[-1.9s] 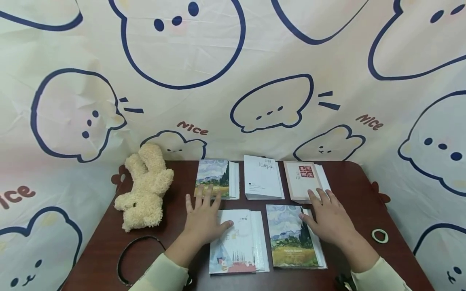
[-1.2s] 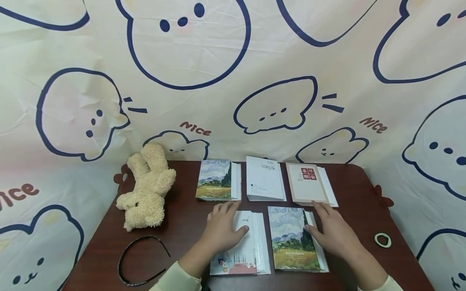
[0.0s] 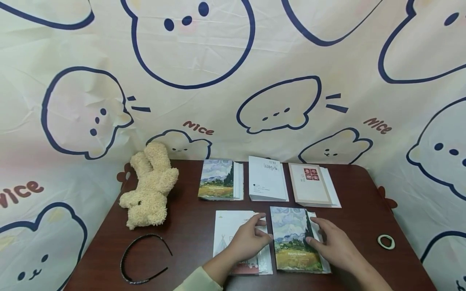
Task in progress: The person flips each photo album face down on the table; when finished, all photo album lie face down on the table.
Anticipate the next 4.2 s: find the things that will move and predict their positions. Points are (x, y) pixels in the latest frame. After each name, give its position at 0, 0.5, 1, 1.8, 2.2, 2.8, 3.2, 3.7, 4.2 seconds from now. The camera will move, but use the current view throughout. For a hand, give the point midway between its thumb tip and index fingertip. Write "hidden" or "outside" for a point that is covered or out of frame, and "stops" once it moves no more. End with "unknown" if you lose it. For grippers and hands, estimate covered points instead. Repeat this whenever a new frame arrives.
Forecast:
photo album with wheat field painting cover and green spine: (299, 239) (299, 239) (298, 239) (292, 237) (290, 236) (286, 232) (283, 230) (279, 229) (279, 229)
left hand: (265, 225) (269, 231) (274, 235) (266, 231) (266, 229) (268, 224) (269, 223) stops
right hand: (303, 229) (300, 231) (297, 235) (292, 234) (289, 233) (287, 230) (284, 229) (280, 230) (279, 229)

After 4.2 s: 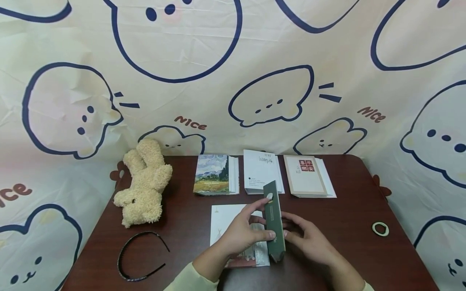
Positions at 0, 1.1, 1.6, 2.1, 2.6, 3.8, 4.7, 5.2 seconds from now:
photo album with wheat field painting cover and green spine: (275, 222) (286, 222) (291, 223) (294, 224) (299, 225) (304, 228) stops
left hand: (268, 215) (276, 219) (281, 226) (281, 232) (283, 238) stops
right hand: (275, 222) (291, 210) (297, 211) (301, 213) (310, 213) (319, 222) stops

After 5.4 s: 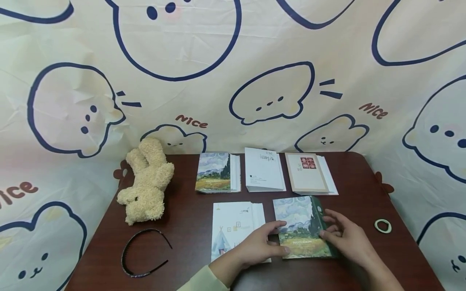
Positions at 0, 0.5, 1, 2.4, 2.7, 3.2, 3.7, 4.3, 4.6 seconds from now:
white photo album with tent illustration and blue spine: (240, 233) (240, 233) (240, 233) (240, 233) (240, 232) (238, 232) (232, 233) (225, 231) (223, 230)
left hand: (283, 236) (271, 233) (255, 227) (215, 228) (214, 229) (214, 229) (207, 225) (199, 220) (200, 221)
right hand: (317, 220) (305, 215) (284, 217) (247, 228) (245, 229) (243, 231) (238, 229) (233, 228) (231, 229)

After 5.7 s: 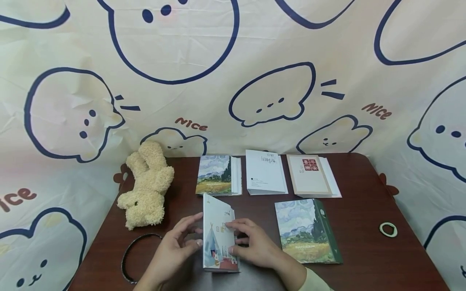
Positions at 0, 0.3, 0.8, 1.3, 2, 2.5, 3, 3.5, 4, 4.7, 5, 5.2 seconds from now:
white photo album with tent illustration and blue spine: (220, 234) (219, 234) (216, 233) (221, 231) (230, 229) (238, 229) (242, 230) (242, 232) (242, 234) (241, 235) stops
left hand: (199, 228) (200, 227) (203, 225) (209, 222) (222, 223) (231, 224) (238, 225) (240, 226) (237, 224) (230, 223) stops
right hand: (222, 237) (220, 236) (217, 234) (219, 230) (231, 223) (243, 218) (249, 219) (254, 221) (258, 222) (259, 228) stops

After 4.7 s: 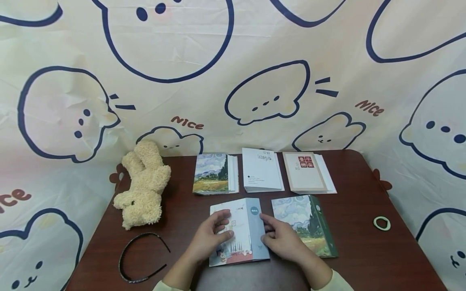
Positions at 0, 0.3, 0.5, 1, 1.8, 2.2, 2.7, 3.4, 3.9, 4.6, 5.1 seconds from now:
left hand: (227, 221) (226, 220) (226, 220) (225, 220) (209, 205) (200, 197) (194, 190) (192, 186) (191, 187) (189, 183) (189, 179)
right hand: (256, 225) (255, 227) (255, 227) (254, 228) (236, 210) (228, 201) (221, 192) (217, 186) (218, 185) (215, 184) (214, 184)

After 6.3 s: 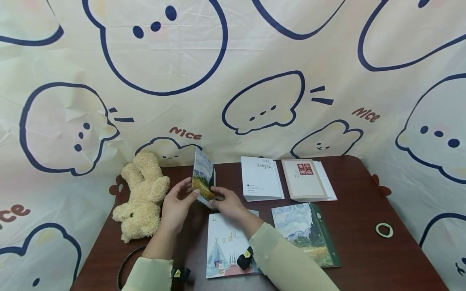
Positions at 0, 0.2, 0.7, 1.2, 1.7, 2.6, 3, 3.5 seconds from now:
photo album with wheat field painting cover and green spine: (204, 177) (203, 177) (202, 177) (204, 177) (205, 177) (214, 176) (218, 177) (219, 178)
left hand: (191, 184) (191, 184) (192, 185) (195, 190) (199, 194) (207, 196) (210, 198) (207, 200)
right hand: (205, 195) (204, 195) (203, 196) (204, 189) (204, 186) (213, 180) (219, 180) (223, 182)

